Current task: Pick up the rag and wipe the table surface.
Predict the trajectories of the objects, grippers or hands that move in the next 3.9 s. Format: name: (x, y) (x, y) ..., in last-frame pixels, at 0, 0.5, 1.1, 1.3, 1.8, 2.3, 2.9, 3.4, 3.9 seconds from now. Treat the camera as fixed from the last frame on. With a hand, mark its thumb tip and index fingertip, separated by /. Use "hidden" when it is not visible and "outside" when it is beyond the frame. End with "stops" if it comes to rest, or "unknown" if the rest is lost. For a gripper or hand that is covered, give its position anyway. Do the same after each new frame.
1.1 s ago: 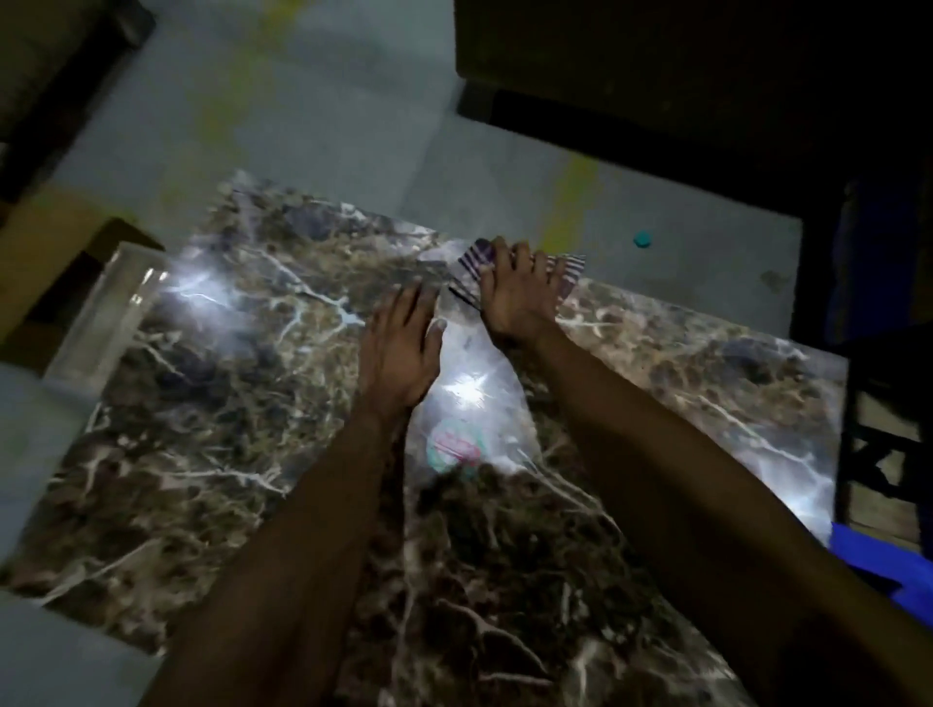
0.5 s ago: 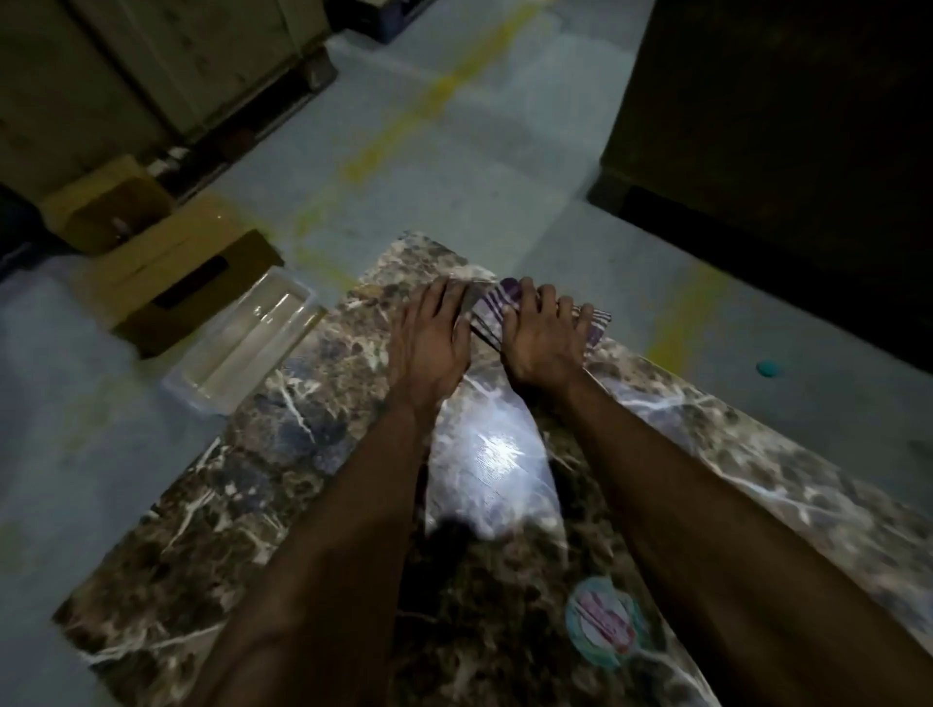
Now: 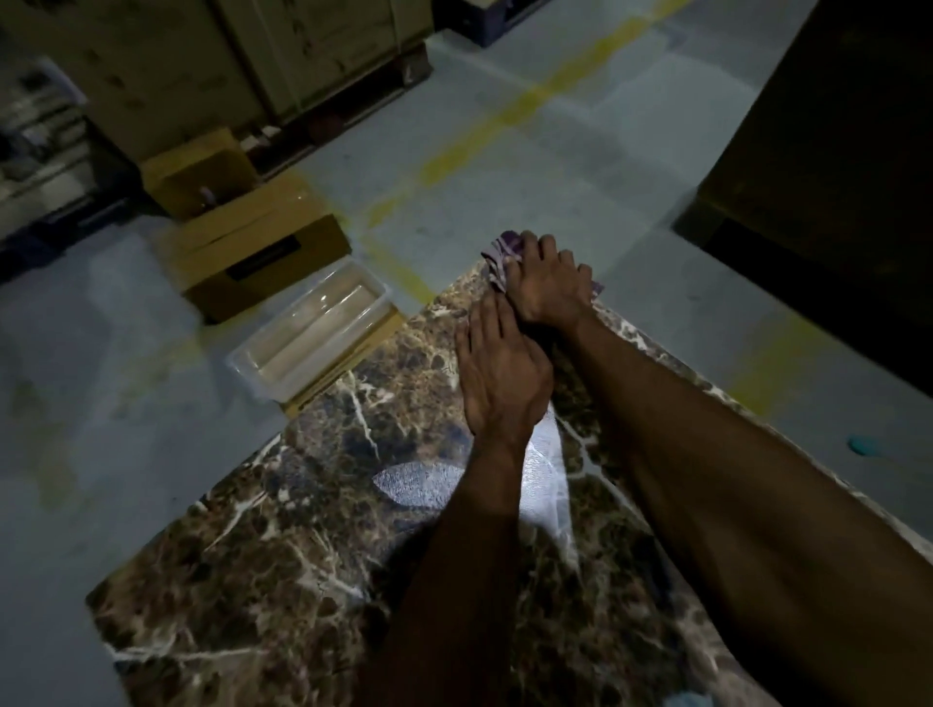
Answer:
purple and white plaid rag: (522, 267) (617, 341) outside outside outside outside outside outside outside
left hand: (523, 334)/(496, 295) (550, 350)/(538, 312) (866, 609)/(850, 543) outside outside outside outside outside outside
right hand: (510, 259)/(528, 238) (611, 335)/(622, 310) outside outside outside outside outside outside outside

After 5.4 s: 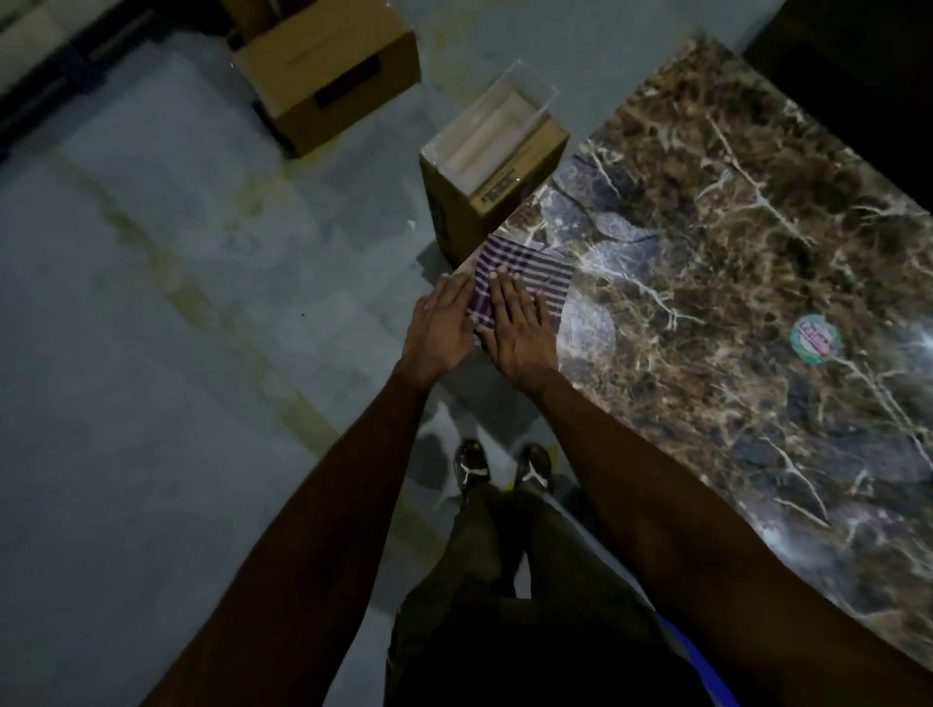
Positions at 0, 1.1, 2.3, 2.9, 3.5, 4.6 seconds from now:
purple and white plaid rag: (520, 284) (525, 177) outside outside outside (502, 85)
left hand: (470, 316)/(468, 277) (518, 157)/(525, 153) outside outside outside (491, 66)/(487, 71)
right hand: (482, 324)/(501, 283) (538, 193)/(588, 189) outside outside outside (514, 84)/(520, 96)

